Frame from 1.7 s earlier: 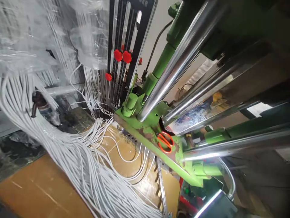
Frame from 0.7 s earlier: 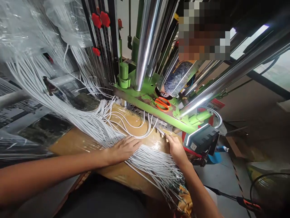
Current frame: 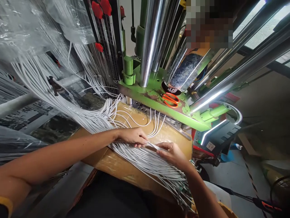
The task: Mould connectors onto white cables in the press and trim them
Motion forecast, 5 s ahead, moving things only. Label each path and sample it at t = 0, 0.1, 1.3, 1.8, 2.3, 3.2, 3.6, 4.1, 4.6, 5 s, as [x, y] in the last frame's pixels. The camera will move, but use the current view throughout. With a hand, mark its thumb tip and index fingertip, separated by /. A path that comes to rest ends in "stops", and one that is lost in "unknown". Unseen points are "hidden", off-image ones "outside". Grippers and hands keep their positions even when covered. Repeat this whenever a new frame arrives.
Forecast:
metal connector holder bar with brass pins: [178, 130] [178, 130] [178, 130] [178, 130] [176, 128] [163, 147] [164, 146] [164, 149] stops
small bunch of white cables: [150, 145] [150, 146] [154, 177] [151, 178] [140, 161] [143, 166] [147, 166] [147, 163] [141, 162] [140, 163]
left hand: [149, 146]/[144, 150] [151, 144]/[144, 148] [156, 181]/[148, 189] [152, 181]/[152, 187] [154, 159]/[149, 158] [152, 166]/[161, 169] [154, 166]/[164, 167] [157, 163]/[162, 165] [157, 153]/[158, 151] [153, 154]/[162, 155]
right hand: [157, 151]/[155, 150] [157, 148]/[156, 152] [164, 179]/[164, 180] [164, 180]/[164, 186] [184, 137]/[182, 129] [162, 162]/[162, 152] [164, 162]/[163, 150] [161, 164]/[163, 150] stops

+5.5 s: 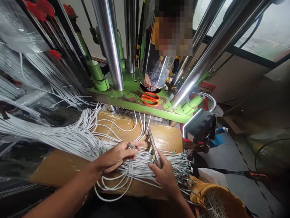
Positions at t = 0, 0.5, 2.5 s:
small bunch of white cables: [128, 167] [128, 165] [134, 160]
left hand: [142, 150]/[146, 146] [140, 144]/[136, 143] [150, 140]/[152, 142]
right hand: [151, 164]/[154, 150] [150, 163]/[154, 150] [157, 167]/[157, 153]

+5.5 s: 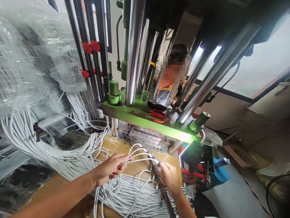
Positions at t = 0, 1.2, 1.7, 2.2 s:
metal connector holder bar with brass pins: [163, 191] [163, 191] [161, 185] [160, 180]
metal connector holder bar with brass pins: [150, 155] hidden [163, 164] [163, 164]
small bunch of white cables: [129, 157] [95, 157] [93, 125] hidden
small bunch of white cables: [134, 197] [134, 197] [134, 197] [127, 210]
left hand: [130, 155]/[131, 161] [100, 151]/[100, 158] [103, 110]/[102, 112] [107, 143]/[103, 143]

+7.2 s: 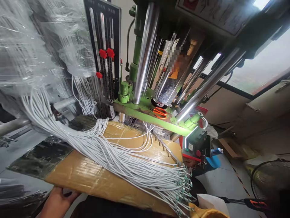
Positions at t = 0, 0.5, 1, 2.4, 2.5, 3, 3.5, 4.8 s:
metal connector holder bar with brass pins: [165, 147] [165, 147] [165, 147] [165, 147] [165, 147] [165, 147] [165, 147] [163, 141]
small bunch of white cables: hidden hidden hidden [149, 158] [148, 156] [147, 154] [147, 152] [136, 173]

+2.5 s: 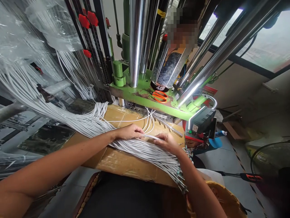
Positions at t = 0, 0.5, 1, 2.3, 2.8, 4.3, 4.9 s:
metal connector holder bar with brass pins: [169, 126] [169, 126] [169, 126] [165, 123] [160, 136] [162, 136] [163, 136]
small bunch of white cables: [150, 137] [148, 136] [148, 134] [137, 152] [141, 158] [145, 152] [140, 152]
left hand: [144, 137]/[143, 139] [145, 137]/[144, 138] [147, 133]/[144, 138] [149, 149]/[147, 152] [149, 157]/[157, 156] [159, 145]/[159, 148] [153, 144]/[158, 145]
right hand: [154, 141]/[154, 142] [153, 139]/[152, 139] [151, 135]/[154, 141] [174, 131]/[172, 130] [160, 153]/[161, 142] [156, 152]/[161, 141] [157, 152]/[161, 141]

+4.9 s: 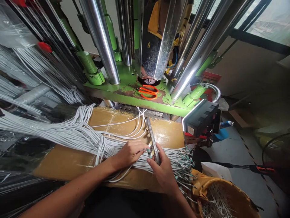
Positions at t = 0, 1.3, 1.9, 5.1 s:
metal connector holder bar with brass pins: [153, 140] [153, 141] [153, 140] [167, 151]
small bunch of white cables: [135, 130] [135, 130] [135, 130] [148, 124]
small bunch of white cables: [129, 160] [124, 155] [124, 153] [137, 153]
left hand: [145, 149]/[151, 150] [142, 135]/[146, 132] [142, 137]/[146, 133] [152, 122]/[150, 130]
right hand: [149, 158]/[156, 143] [149, 158]/[155, 143] [149, 158]/[154, 143] [177, 132]/[176, 140]

